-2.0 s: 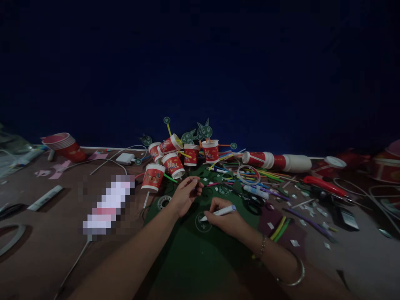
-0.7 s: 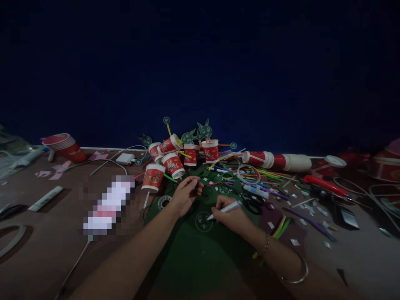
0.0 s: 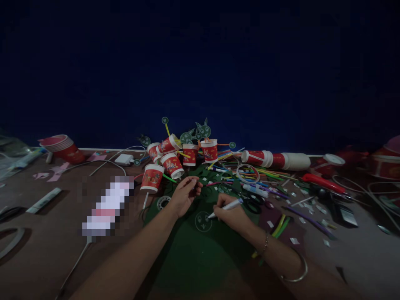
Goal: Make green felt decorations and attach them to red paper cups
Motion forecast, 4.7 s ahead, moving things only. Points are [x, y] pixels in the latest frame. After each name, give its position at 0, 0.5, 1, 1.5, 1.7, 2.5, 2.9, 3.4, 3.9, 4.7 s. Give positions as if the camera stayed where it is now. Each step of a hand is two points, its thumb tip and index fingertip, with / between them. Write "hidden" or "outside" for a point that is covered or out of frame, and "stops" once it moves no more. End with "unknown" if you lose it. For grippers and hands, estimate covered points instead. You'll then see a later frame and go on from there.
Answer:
white marker pen with lavender end: [226, 208] [221, 213] [220, 212] [223, 201] [224, 198] [236, 197] [242, 194] [242, 207] [240, 215] [244, 208]
small tape roll with spoked core: [164, 203] [164, 203] [164, 203] [164, 203] [164, 203] [164, 203] [164, 203] [164, 203] [164, 203] [206, 211]
lavender marker cap: hidden hidden hidden hidden hidden hidden hidden [200, 197] [200, 197] [190, 211]
left hand: [198, 181]/[197, 180] [199, 181]/[198, 180] [199, 181]/[198, 180] [199, 180]/[198, 180] [199, 180]/[198, 180] [199, 180]/[199, 180] [200, 181]/[202, 182] [204, 198]/[209, 194] [199, 195]/[207, 186] [206, 220]/[206, 193]
right hand: [214, 208]/[220, 210] [207, 214]/[214, 216] [207, 211]/[214, 214] [208, 200]/[216, 202] [211, 195]/[218, 201] [221, 192]/[224, 198] [241, 180]/[225, 187] [226, 196]/[223, 194] [226, 204]/[222, 201] [230, 200]/[226, 195]

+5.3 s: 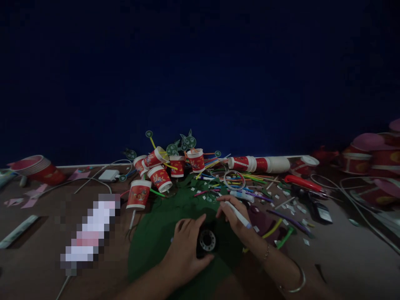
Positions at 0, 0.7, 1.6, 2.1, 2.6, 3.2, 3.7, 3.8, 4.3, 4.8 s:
white marker pen with lavender end: [238, 214] [239, 214] [219, 234] [219, 231] [237, 215] [223, 227] [220, 228] [220, 228] [211, 219] [204, 227]
left hand: [208, 256]/[207, 217] [208, 255]/[206, 222] [207, 253]/[202, 229] [208, 250]/[201, 227] [208, 247]/[203, 224] [208, 243]/[204, 230] [207, 244]/[203, 230] [207, 244]/[203, 230] [208, 245]/[203, 225] [207, 242]/[204, 227]
right hand: [222, 202]/[218, 201] [221, 210]/[218, 205] [214, 248]/[206, 220] [212, 245]/[207, 217] [229, 208]/[219, 208] [215, 225]/[220, 230] [211, 226]/[216, 231] [211, 226]/[215, 231] [207, 223]/[211, 227] [204, 229]/[203, 225]

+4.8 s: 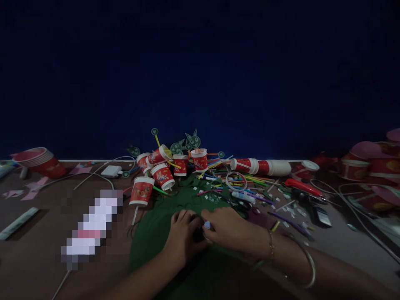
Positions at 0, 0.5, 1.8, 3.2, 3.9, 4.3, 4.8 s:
white marker pen with lavender end: [207, 225] [222, 238] [232, 213] [229, 223] [233, 218] stops
small tape roll with spoked core: [208, 231] [207, 230] [197, 217] [191, 209] [195, 212] [212, 242] [208, 239]
left hand: [209, 241]/[206, 226] [208, 238]/[205, 229] [198, 225]/[196, 214] [191, 213]/[188, 206] [196, 218]/[192, 210] [210, 252]/[212, 235] [204, 251]/[211, 232]
right hand: [207, 227]/[206, 223] [213, 235]/[212, 238] [224, 208]/[218, 213] [222, 222]/[222, 225] [224, 217]/[224, 220] stops

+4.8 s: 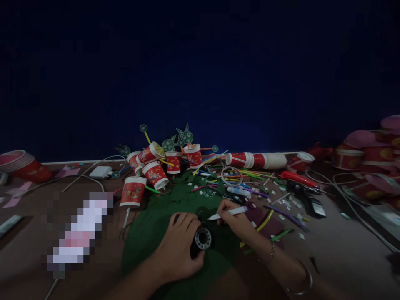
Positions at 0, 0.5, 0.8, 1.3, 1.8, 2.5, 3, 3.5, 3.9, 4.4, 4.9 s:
white marker pen with lavender end: [228, 213] [229, 212] [225, 232] [218, 242] [212, 228] [200, 245] [213, 248] [223, 202] [223, 204] [222, 219] [222, 220]
small tape roll with spoked core: [202, 238] [203, 239] [203, 240] [202, 238] [203, 241] [201, 239] [200, 237] [200, 234] [184, 205] [181, 201] [181, 201]
left hand: [199, 251]/[205, 231] [203, 251]/[204, 233] [203, 249]/[202, 234] [204, 250]/[199, 237] [205, 255]/[200, 233] [201, 247]/[198, 234] [205, 248]/[197, 235] [201, 242]/[198, 228] [185, 212]/[183, 199] [180, 208]/[179, 192] [178, 209]/[179, 194]
right hand: [218, 212]/[220, 215] [219, 209]/[221, 214] [215, 229]/[217, 233] [209, 240]/[208, 241] [207, 235]/[205, 238] [201, 246]/[199, 238] [205, 250]/[203, 251] [217, 199]/[213, 202] [212, 202]/[213, 207] [208, 216]/[214, 219] [208, 217]/[215, 222]

